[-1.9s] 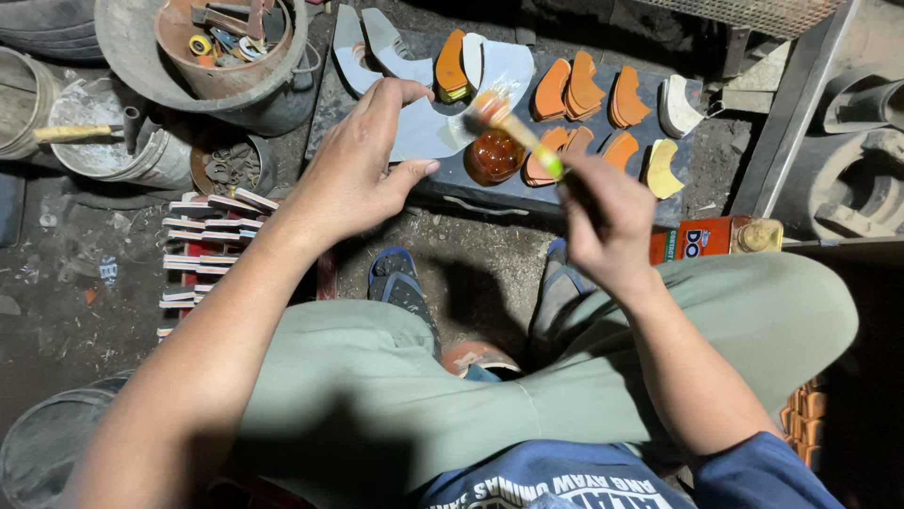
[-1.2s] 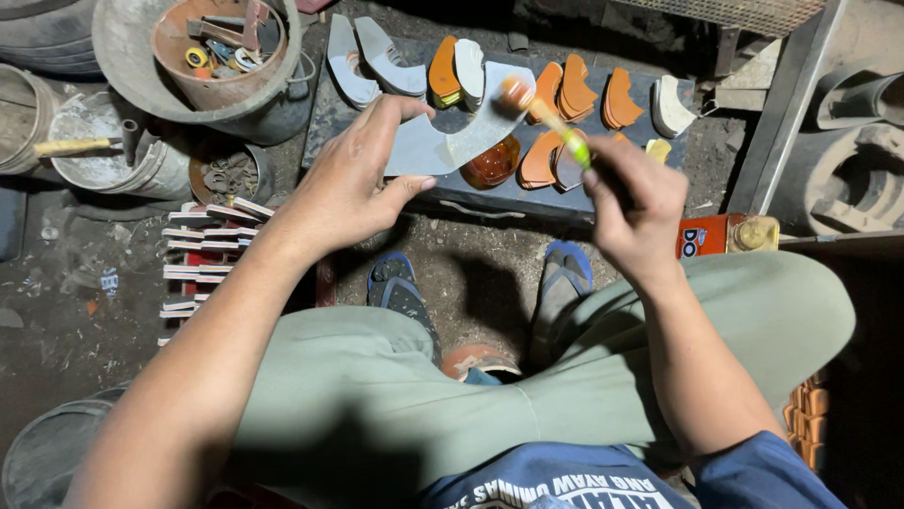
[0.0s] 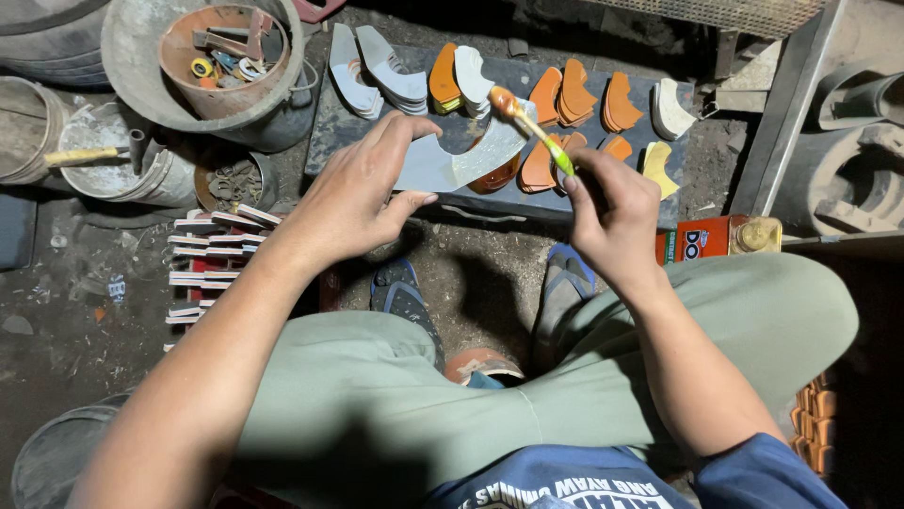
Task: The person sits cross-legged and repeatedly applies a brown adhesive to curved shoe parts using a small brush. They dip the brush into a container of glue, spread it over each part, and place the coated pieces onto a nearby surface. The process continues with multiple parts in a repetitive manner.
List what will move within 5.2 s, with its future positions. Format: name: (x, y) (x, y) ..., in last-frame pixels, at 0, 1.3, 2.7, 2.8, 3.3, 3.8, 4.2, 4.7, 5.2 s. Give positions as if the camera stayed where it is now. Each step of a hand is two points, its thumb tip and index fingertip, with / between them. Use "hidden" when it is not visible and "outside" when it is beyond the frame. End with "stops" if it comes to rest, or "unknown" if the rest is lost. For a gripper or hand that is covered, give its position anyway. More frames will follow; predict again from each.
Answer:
green-handled toothbrush: (540, 134) (560, 136) (665, 85) (636, 100) (500, 146) (513, 127) (528, 112) (494, 139) (529, 104)
curved gray shoe part: (469, 163) (463, 150) (465, 137) (452, 106) (481, 98) (469, 108) (470, 98) (477, 95) (467, 98)
left hand: (430, 200)/(429, 129) (427, 190)/(420, 119) (439, 171)/(433, 127) (429, 141)/(436, 145) (454, 153)/(465, 167) (449, 153)/(461, 169) (452, 146)/(463, 163) stops
right hand: (574, 175)/(576, 154) (595, 176)/(592, 158) (681, 140)/(691, 119) (643, 152)/(648, 134) (536, 188)/(533, 170) (541, 179)/(540, 164) (544, 171)/(542, 156) (534, 173)/(533, 160) (543, 163)/(541, 155)

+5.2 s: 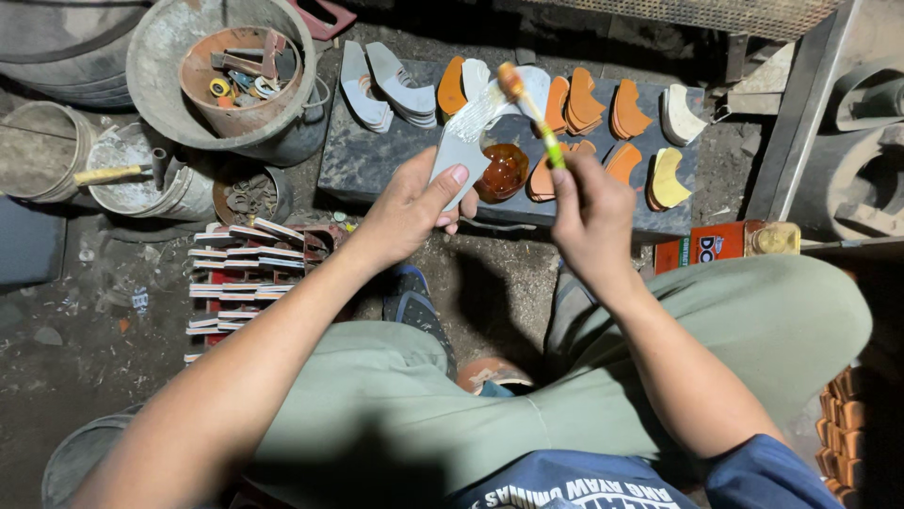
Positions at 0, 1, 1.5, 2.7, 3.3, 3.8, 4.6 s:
green-handled toothbrush: (537, 120) (536, 105) (517, 121) (536, 113) (533, 114) (547, 106) (579, 91)
curved gray shoe part: (476, 116) (468, 111) (449, 108) (441, 98) (441, 95) (449, 101) (462, 106)
left hand: (463, 167)/(475, 176) (456, 169)/(471, 169) (448, 162)/(462, 163) (442, 157)/(460, 155) (440, 157)/(458, 154) (446, 161)/(463, 161) (450, 168)/(464, 166)
right hand: (552, 177)/(550, 169) (546, 162)/(545, 152) (536, 168)/(535, 160) (553, 159)/(552, 147) (557, 159)/(552, 154) (563, 154)/(559, 147) (583, 144)/(580, 136)

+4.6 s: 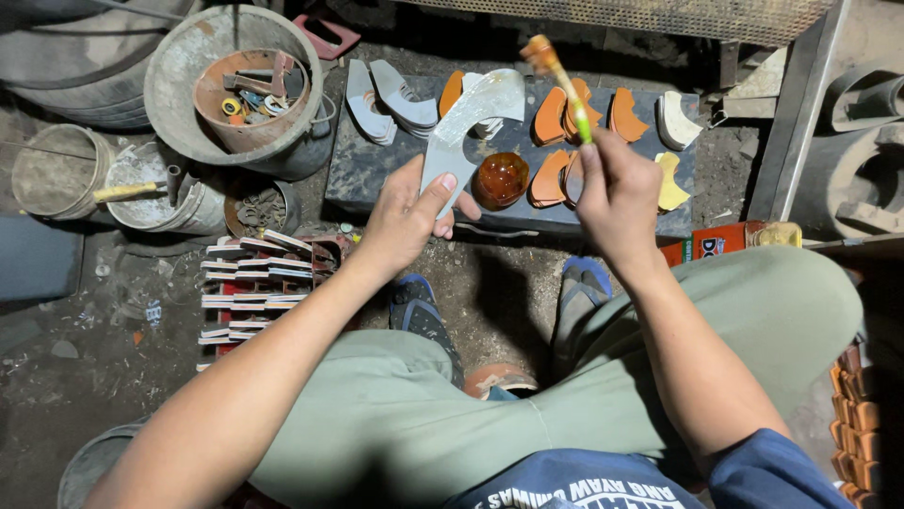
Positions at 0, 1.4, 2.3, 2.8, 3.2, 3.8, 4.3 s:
green-handled toothbrush: (572, 99) (548, 115) (545, 117) (580, 99) (536, 187) (524, 202) (535, 175)
curved gray shoe part: (460, 116) (445, 111) (451, 117) (454, 123) (389, 137) (409, 144) (436, 138)
left hand: (451, 175)/(465, 173) (440, 165)/(453, 165) (446, 168)/(460, 167) (442, 172)/(451, 164) (382, 148)/(401, 155) (390, 164)/(403, 184) (405, 157)/(417, 182)
right hand: (578, 149)/(575, 142) (568, 162)/(564, 154) (563, 160)/(558, 156) (586, 145)/(583, 145) (559, 201)/(564, 196) (530, 211)/(529, 204) (559, 198)/(553, 186)

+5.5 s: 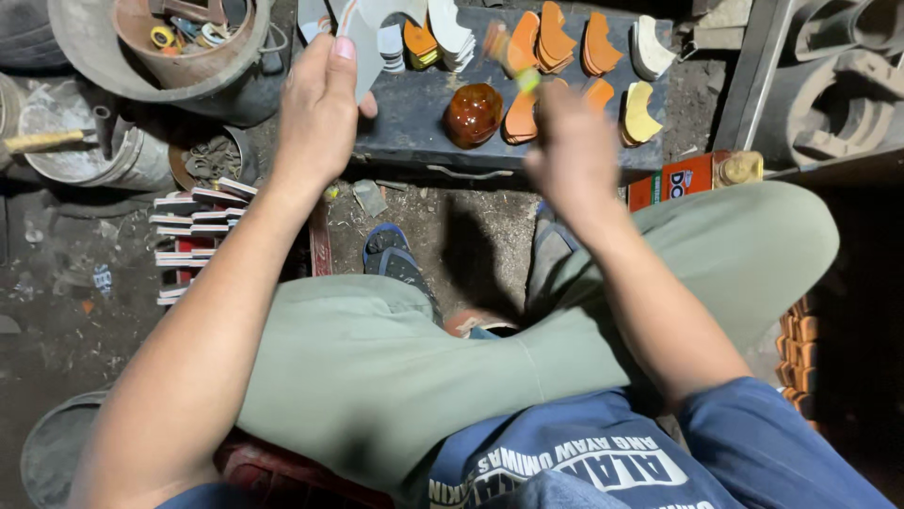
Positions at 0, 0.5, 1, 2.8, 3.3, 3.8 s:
green-handled toothbrush: (523, 73) (510, 101) (503, 124) hidden hidden (544, 24)
curved gray shoe part: (364, 17) (363, 10) (384, 32) (159, 296) (261, 327) (274, 332)
left hand: (341, 40)/(358, 69) (351, 39)/(351, 65) (379, 69)/(339, 26) (161, 341)/(112, 330) (271, 338)/(233, 337) (292, 332)/(258, 341)
right hand: (551, 141)/(541, 105) (537, 144)/(529, 98) (526, 157)/(518, 122) (602, 108)/(597, 100) unknown

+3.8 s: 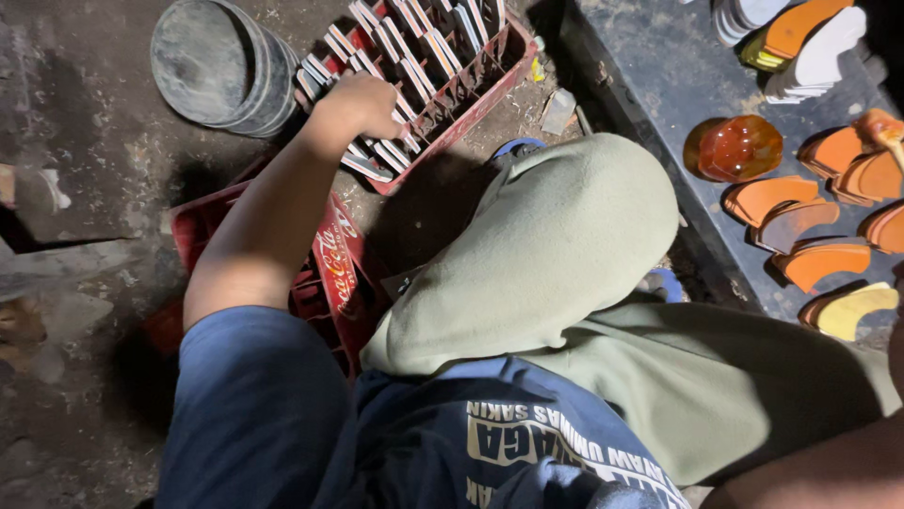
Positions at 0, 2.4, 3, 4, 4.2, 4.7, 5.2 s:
green-handled toothbrush: (897, 147) (895, 219) outside outside outside (805, 168) (760, 174)
curved gray shoe part: outside outside outside outside outside (718, 5) (728, 20)
left hand: (410, 139)/(383, 117) outside outside outside outside outside outside/(790, 11)
right hand: (893, 281)/(879, 278) (899, 293)/outside outside (903, 232)/outside outside (814, 215)/(823, 180) (758, 210)/(768, 188)

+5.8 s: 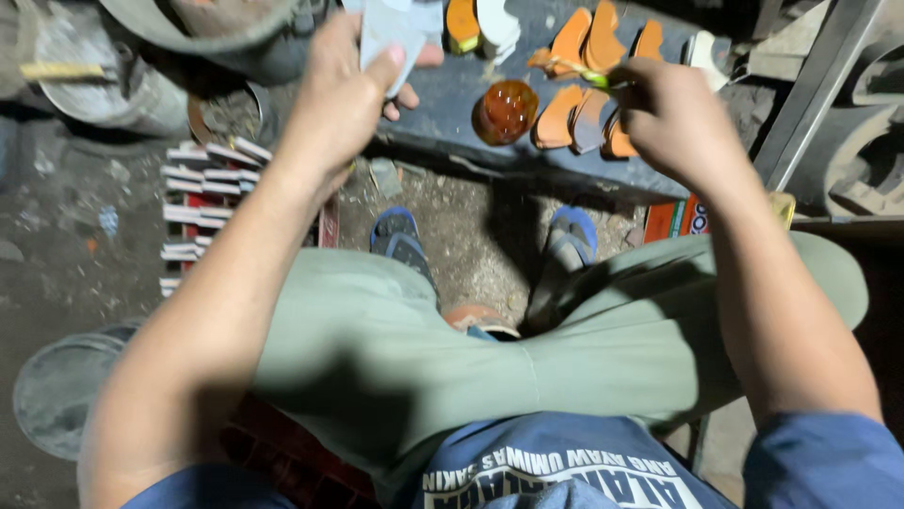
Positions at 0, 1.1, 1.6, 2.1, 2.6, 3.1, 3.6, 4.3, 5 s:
green-handled toothbrush: (583, 72) (517, 5) (479, 35) (480, 34) (513, 18) (502, 18) (513, 19) (504, 10) (513, 11)
curved gray shoe part: (395, 21) outside outside outside outside outside outside outside outside
left hand: (399, 42)/(415, 24) (420, 33)/(436, 28) (422, 38)/(434, 23) (426, 47)/(430, 46) (419, 51)/(424, 45) (418, 51)/(422, 36) (408, 47)/(412, 39) (420, 59)/(424, 41) (423, 62)/(425, 54)
right hand: (633, 111)/(614, 77) (551, 70)/(547, 35) (521, 95)/(521, 57) (508, 94)/(512, 60) (520, 84)/(526, 57) (514, 86)/(520, 60) (522, 85)/(523, 50) (525, 77)/(527, 37) (531, 82)/(533, 45)

